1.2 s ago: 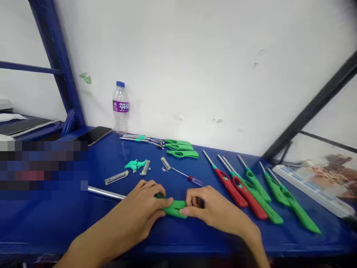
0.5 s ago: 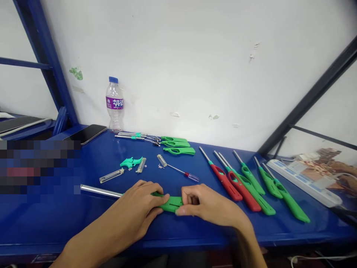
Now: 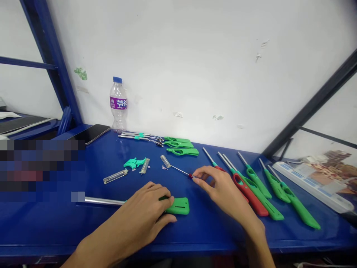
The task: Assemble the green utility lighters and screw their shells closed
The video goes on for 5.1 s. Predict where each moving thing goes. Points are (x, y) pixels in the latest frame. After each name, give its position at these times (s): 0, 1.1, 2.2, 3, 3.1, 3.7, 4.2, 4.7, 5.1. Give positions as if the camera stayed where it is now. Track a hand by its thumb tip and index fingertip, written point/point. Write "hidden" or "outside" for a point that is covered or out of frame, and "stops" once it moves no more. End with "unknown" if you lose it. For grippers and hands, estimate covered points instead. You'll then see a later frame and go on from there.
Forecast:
tiny silver screw: hidden (166, 169) (181, 183) (174, 187) (173, 187) stops
left hand: (173, 216)/(175, 209) (174, 212)/(182, 202) (170, 191)/(178, 184) (170, 187)/(173, 191) (170, 187)/(172, 192) (170, 182)/(167, 192) (171, 184)/(167, 192) (170, 182)/(165, 190) (170, 182)/(169, 181)
right hand: (195, 178)/(193, 177) (169, 167)/(169, 170) (182, 179)/(181, 187) (175, 185)/(175, 193) (174, 185)/(174, 193) (178, 185)/(169, 195) (173, 189)/(171, 193) (175, 187)/(172, 184) (171, 190)/(171, 186)

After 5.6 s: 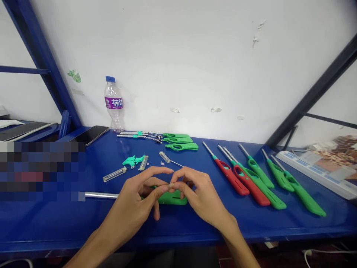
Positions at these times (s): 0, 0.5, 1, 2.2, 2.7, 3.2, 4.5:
small red and purple screwdriver: (179, 165) (179, 165) (179, 165) (189, 168) (206, 160) (206, 174) (196, 175)
tiny silver screw: (170, 186) (185, 181) (180, 184) hidden hidden hidden hidden
left hand: (171, 182)/(172, 173) (175, 198)/(179, 183) (170, 194)/(176, 187) (168, 194)/(175, 186) (174, 194)/(176, 192) (176, 196)/(177, 195) (178, 196)/(177, 197)
right hand: (174, 182)/(171, 186) (185, 177)/(187, 182) (182, 179)/(184, 183) (195, 172)/(194, 166) (212, 161)/(217, 162) (216, 159)/(214, 155) (195, 164)/(197, 154)

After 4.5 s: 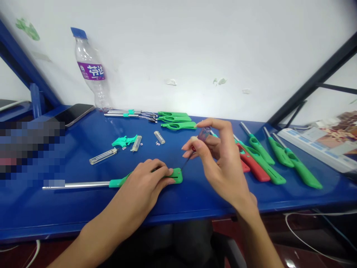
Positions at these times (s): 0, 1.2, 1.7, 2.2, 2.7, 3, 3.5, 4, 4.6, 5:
small red and purple screwdriver: (196, 149) (189, 148) (192, 148) (190, 149) (191, 148) (189, 151) (192, 148) (191, 145) (190, 150) (191, 150)
right hand: (194, 140)/(195, 128) (183, 139)/(191, 125) (179, 139)/(196, 128) (185, 136)/(194, 125) (182, 140)/(193, 127) (174, 148)/(187, 131) (181, 144)/(182, 132) (190, 139)/(185, 121) (194, 141)/(182, 127) (195, 140)/(183, 125)

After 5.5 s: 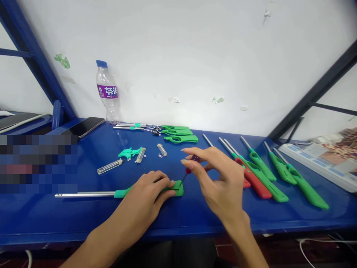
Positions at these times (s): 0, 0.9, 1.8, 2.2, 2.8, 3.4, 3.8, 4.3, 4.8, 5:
small red and purple screwdriver: (189, 169) (184, 165) (192, 166) (192, 164) (181, 172) (185, 168) (186, 168) (185, 170) (184, 170) (212, 160)
right hand: (189, 158)/(183, 151) (183, 160)/(173, 148) (194, 158)/(186, 143) (193, 155)/(187, 140) (184, 167)/(165, 152) (185, 160)/(175, 152) (182, 164)/(174, 149) (186, 160)/(176, 150) (180, 160)/(178, 160) (212, 147)/(208, 146)

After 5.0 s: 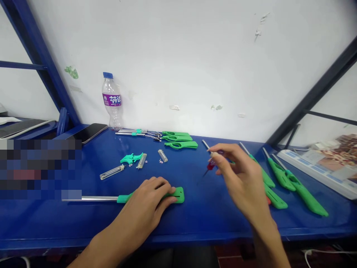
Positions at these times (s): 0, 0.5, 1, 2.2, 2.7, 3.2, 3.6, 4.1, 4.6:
green utility lighter: (146, 197) (146, 197) (145, 198) (154, 171) (152, 180) (161, 180) (158, 172) (155, 168) (154, 167)
small red and purple screwdriver: (210, 166) (190, 162) (185, 168) stops
left hand: (174, 196)/(176, 197) (172, 199)/(177, 196) (173, 204)/(182, 195) (137, 173)/(156, 163) (137, 175)/(159, 173) (145, 173)/(155, 161) (180, 221)/(154, 155) (184, 207)/(159, 161) (185, 212)/(162, 161)
right hand: (210, 154)/(207, 153) (194, 166)/(195, 162) (178, 200)/(167, 196) (179, 184)/(171, 170) (169, 198)/(167, 189) (176, 225)/(155, 184) (159, 191)/(147, 166) (151, 192)/(143, 168) (154, 195)/(144, 171)

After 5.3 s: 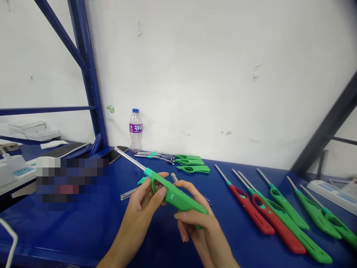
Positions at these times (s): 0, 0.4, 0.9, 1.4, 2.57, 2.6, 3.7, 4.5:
green utility lighter: (166, 191) (167, 191) (180, 194) (173, 199) (176, 192) (176, 193) (165, 194) (159, 193)
left hand: (167, 185)/(167, 175) (169, 186)/(170, 177) (173, 199)/(175, 181) (178, 209)/(182, 189) (175, 204)/(181, 179) (176, 204)/(182, 179) (169, 195)/(170, 182) (165, 186)/(161, 182)
right hand: (177, 215)/(174, 185) (180, 207)/(174, 187) (186, 227)/(174, 199) (172, 223)/(161, 198) (178, 224)/(176, 178) (178, 223)/(177, 178) (169, 219)/(168, 181) (175, 203)/(169, 198)

